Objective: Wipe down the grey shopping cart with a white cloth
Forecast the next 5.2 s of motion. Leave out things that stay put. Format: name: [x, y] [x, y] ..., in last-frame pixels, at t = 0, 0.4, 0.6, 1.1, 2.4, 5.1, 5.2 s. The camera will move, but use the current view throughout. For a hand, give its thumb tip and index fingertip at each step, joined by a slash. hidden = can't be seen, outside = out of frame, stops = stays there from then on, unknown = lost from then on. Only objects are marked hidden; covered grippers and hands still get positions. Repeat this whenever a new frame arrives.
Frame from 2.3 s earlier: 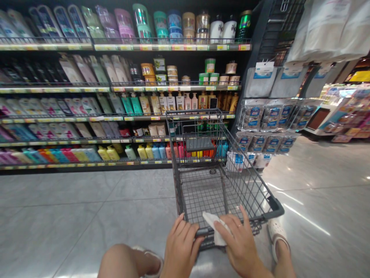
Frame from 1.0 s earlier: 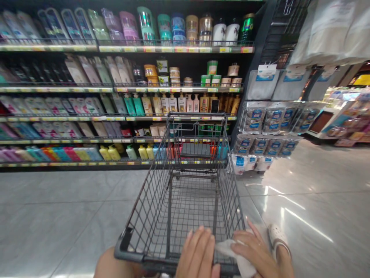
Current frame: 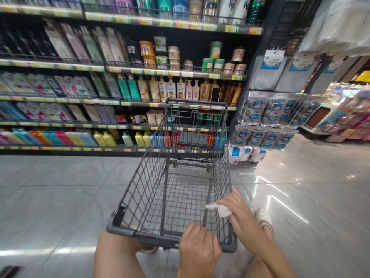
grey shopping cart: [185, 174] [186, 173] [186, 173] [185, 174] [185, 176] [189, 162] [189, 162]
white cloth: [221, 209] [225, 234] [223, 204] [226, 181] [223, 156] [219, 169] [211, 174]
left hand: [211, 234]/[213, 248] [210, 231]/[213, 246] [210, 230]/[212, 245] [210, 229]/[211, 244] [227, 255]/[211, 246] [143, 217]/[147, 223] unknown
right hand: [229, 210]/[216, 207] [239, 240]/[220, 231] [235, 210]/[221, 204] [231, 186]/[223, 178] [226, 158]/[218, 155] [222, 169]/[216, 168] [211, 173]/[208, 173]

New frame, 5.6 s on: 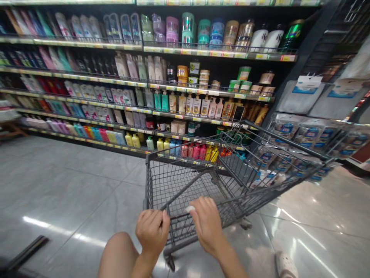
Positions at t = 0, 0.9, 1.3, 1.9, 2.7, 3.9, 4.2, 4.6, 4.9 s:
grey shopping cart: [214, 179] [217, 182] [221, 182] [223, 185] stops
white cloth: [190, 209] [226, 201] [233, 198] [198, 213] [260, 214] [224, 213] [240, 220] [278, 229] [271, 223]
left hand: [165, 211]/[165, 226] [162, 206]/[161, 224] [163, 205]/[162, 221] [193, 225]/[200, 216] [189, 224]/[197, 212] [179, 201]/[173, 199] [174, 201]/[168, 199] [172, 199]/[167, 199] [181, 203]/[182, 191]
right hand: [191, 210]/[187, 210] [231, 202]/[226, 200] [239, 194]/[235, 197] [203, 223]/[193, 209] [270, 218]/[256, 207] [227, 212]/[218, 208] [248, 221]/[236, 216] [286, 232]/[271, 221] [279, 228]/[265, 218]

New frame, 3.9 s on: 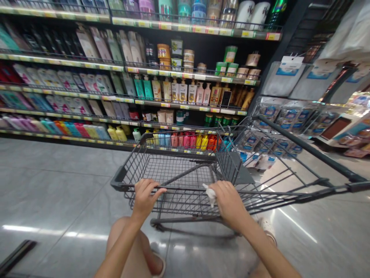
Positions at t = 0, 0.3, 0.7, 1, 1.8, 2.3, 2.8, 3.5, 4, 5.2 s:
grey shopping cart: [211, 170] [209, 171] [210, 170] [210, 170] [202, 163] [202, 163] [201, 164] [201, 165] [201, 166] [199, 168]
white cloth: [210, 194] [225, 198] [257, 201] [252, 197] [218, 185] [248, 191] [209, 184] [205, 185] [243, 195] [249, 189]
left hand: [166, 188]/[161, 187] [161, 189]/[155, 188] [159, 188]/[154, 189] [168, 190]/[169, 179] [198, 181]/[189, 176] [198, 181]/[189, 176] [197, 183]/[189, 178] [196, 181]/[189, 180] [201, 187]/[191, 182] [197, 185]/[188, 182]
right hand: [213, 193]/[205, 191] [232, 198]/[222, 195] [264, 203]/[252, 195] [258, 200]/[247, 193] [225, 184]/[216, 180] [257, 192]/[246, 186] [216, 186]/[210, 182] [209, 186]/[204, 180] [251, 199]/[244, 190] [256, 196]/[246, 186]

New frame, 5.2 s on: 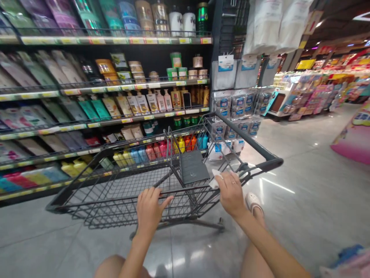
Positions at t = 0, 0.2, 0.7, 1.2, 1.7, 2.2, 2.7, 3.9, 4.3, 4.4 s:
grey shopping cart: [171, 178] [168, 176] [162, 178] [160, 181] [159, 184] [159, 185] [159, 185] [156, 191] stops
white cloth: [216, 180] [212, 181] [210, 198] [230, 186] [217, 196] [223, 179] [197, 191] [255, 184] [252, 201] [252, 203]
left hand: [172, 195]/[162, 195] [171, 197]/[161, 196] [159, 200]/[152, 203] [154, 205]/[147, 207] [148, 210]/[142, 210] [162, 217]/[161, 204] [186, 208]/[189, 201] [180, 213]/[180, 208] [204, 207]/[206, 197] [212, 207]/[213, 194]
right hand: [222, 184]/[213, 178] [221, 185]/[210, 178] [222, 198]/[206, 191] [239, 187]/[226, 178] [233, 199]/[216, 190] [231, 189]/[220, 176] [205, 204]/[195, 196] [259, 186]/[254, 176] [255, 207]/[251, 196] [255, 211]/[249, 201]

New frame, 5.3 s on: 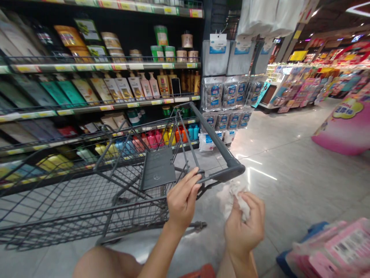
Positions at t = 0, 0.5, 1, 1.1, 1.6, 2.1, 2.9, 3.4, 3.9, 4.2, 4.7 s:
white cloth: [240, 202] [240, 194] [229, 189] [243, 183] [229, 174] [227, 192] [200, 208] [172, 212] [197, 195] [176, 211] [177, 211]
left hand: [196, 186]/[202, 177] [197, 184]/[203, 175] [195, 184]/[201, 175] [194, 185]/[201, 176] [194, 185]/[200, 176] [160, 200]/[161, 194] [165, 199]/[163, 194] [166, 199]/[164, 195] stops
right hand: [237, 201]/[235, 195] [240, 190]/[239, 185] [232, 189]/[226, 183] [241, 184]/[237, 178] [231, 181]/[227, 161] [227, 190]/[229, 178] [196, 208]/[201, 203] [176, 215]/[168, 209] [198, 196]/[201, 189] [181, 214]/[174, 206] [181, 215]/[175, 209]

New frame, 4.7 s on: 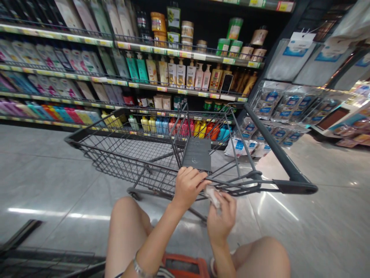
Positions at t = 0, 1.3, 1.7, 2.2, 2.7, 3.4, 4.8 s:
grey shopping cart: [186, 154] [185, 155] [185, 155] [186, 154] [187, 154] [194, 153] [184, 140]
white cloth: [213, 196] [263, 201] [247, 197] [226, 204] [259, 199] [246, 199] [232, 150]
left hand: [211, 181]/[206, 178] [211, 182]/[207, 179] [212, 182]/[207, 179] [212, 182]/[207, 178] [212, 182]/[207, 179] [227, 178]/[220, 177] [198, 147]/[194, 141]
right hand: [216, 201]/[213, 194] [258, 198]/[266, 196] [239, 201]/[253, 192] [224, 201]/[224, 200] [252, 197]/[260, 197] [241, 194]/[243, 194] [232, 145]/[234, 146]

